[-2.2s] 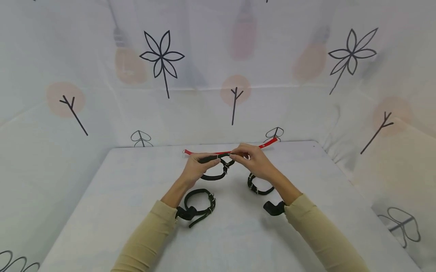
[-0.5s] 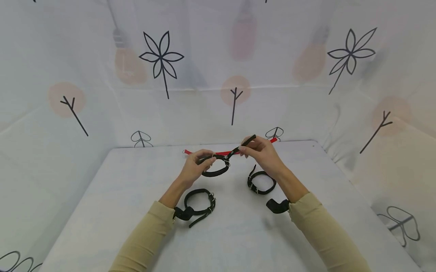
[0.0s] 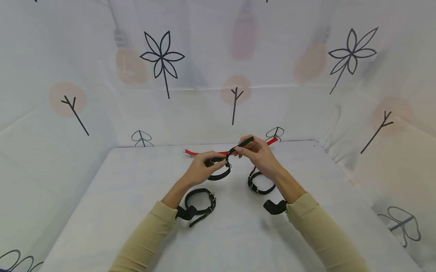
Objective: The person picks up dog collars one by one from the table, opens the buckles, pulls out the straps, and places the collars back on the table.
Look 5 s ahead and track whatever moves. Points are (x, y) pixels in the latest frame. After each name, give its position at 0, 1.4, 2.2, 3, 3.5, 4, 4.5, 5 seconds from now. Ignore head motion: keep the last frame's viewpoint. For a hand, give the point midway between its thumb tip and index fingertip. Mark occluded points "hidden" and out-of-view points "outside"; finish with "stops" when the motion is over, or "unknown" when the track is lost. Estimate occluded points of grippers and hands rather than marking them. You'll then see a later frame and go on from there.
left hand: (231, 161) (232, 165) (233, 162) (228, 160) (227, 155) (227, 159) (221, 156) (223, 156)
right hand: (243, 148) (237, 156) (236, 156) (234, 154) (232, 162) (233, 161) (235, 159) (231, 159)

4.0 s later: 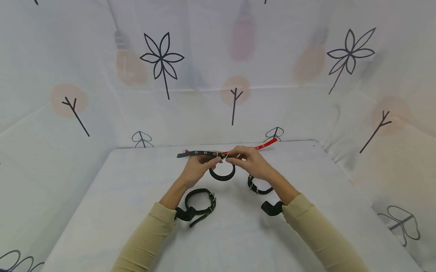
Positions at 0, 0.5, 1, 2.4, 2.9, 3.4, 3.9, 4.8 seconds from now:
black dog collar: (220, 165) (217, 165) (221, 166) (223, 169) (220, 171) (220, 174) (220, 180) (224, 168)
left hand: (226, 159) (220, 156) (222, 156) (221, 156) (218, 155) (214, 153) (210, 154) (190, 152)
right hand: (232, 160) (235, 159) (231, 159) (231, 159) (234, 161) (239, 161) (249, 157) (269, 152)

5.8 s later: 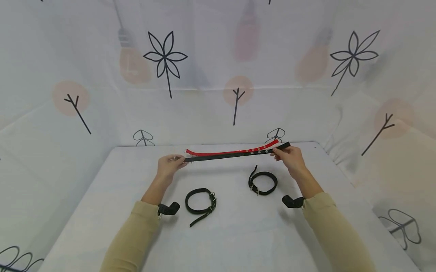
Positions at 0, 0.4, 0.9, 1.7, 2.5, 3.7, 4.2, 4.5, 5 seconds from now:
black dog collar: (263, 183) (263, 183) (263, 183) (263, 183) (263, 183) (262, 182) (255, 172) (243, 167) (243, 169)
left hand: (189, 158) (194, 160) (196, 160) (187, 161) (211, 167) (257, 183) (252, 168) (244, 163) (252, 170)
right hand: (280, 149) (279, 150) (277, 151) (283, 158) (285, 168) (280, 179) (271, 174) (264, 168) (255, 163)

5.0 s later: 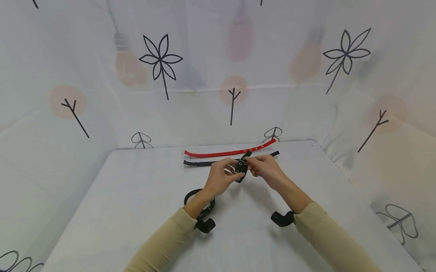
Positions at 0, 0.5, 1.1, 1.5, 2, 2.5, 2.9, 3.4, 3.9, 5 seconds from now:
black dog collar: (240, 168) (242, 168) (235, 176) (230, 166) (231, 167) (226, 172) (225, 173) (221, 169) (218, 170) (213, 169)
left hand: (249, 169) (243, 165) (235, 167) (227, 163) (228, 165) (238, 166) (238, 166) (232, 161) (230, 163) (226, 164)
right hand: (252, 162) (252, 165) (246, 171) (245, 167) (245, 163) (240, 167) (239, 170) (239, 163) (235, 164) (231, 164)

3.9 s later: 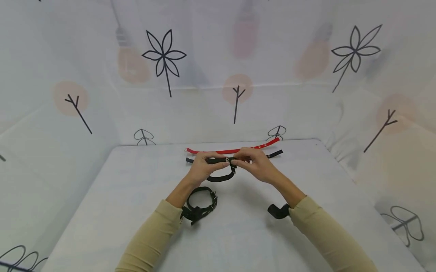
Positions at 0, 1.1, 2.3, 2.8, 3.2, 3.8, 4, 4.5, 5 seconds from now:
left hand: (233, 162) (229, 164) (222, 160) (220, 158) (230, 162) stops
right hand: (238, 163) (234, 163) (244, 153) (245, 147) (241, 150) (234, 157) (234, 158) (234, 157) (236, 155)

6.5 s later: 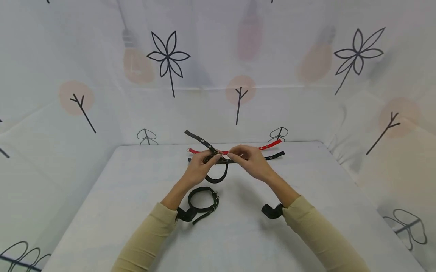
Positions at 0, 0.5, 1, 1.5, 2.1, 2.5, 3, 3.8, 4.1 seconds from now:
black dog collar: (216, 167) (218, 166) (220, 166) (219, 166) (221, 165) (221, 166) (223, 168) stops

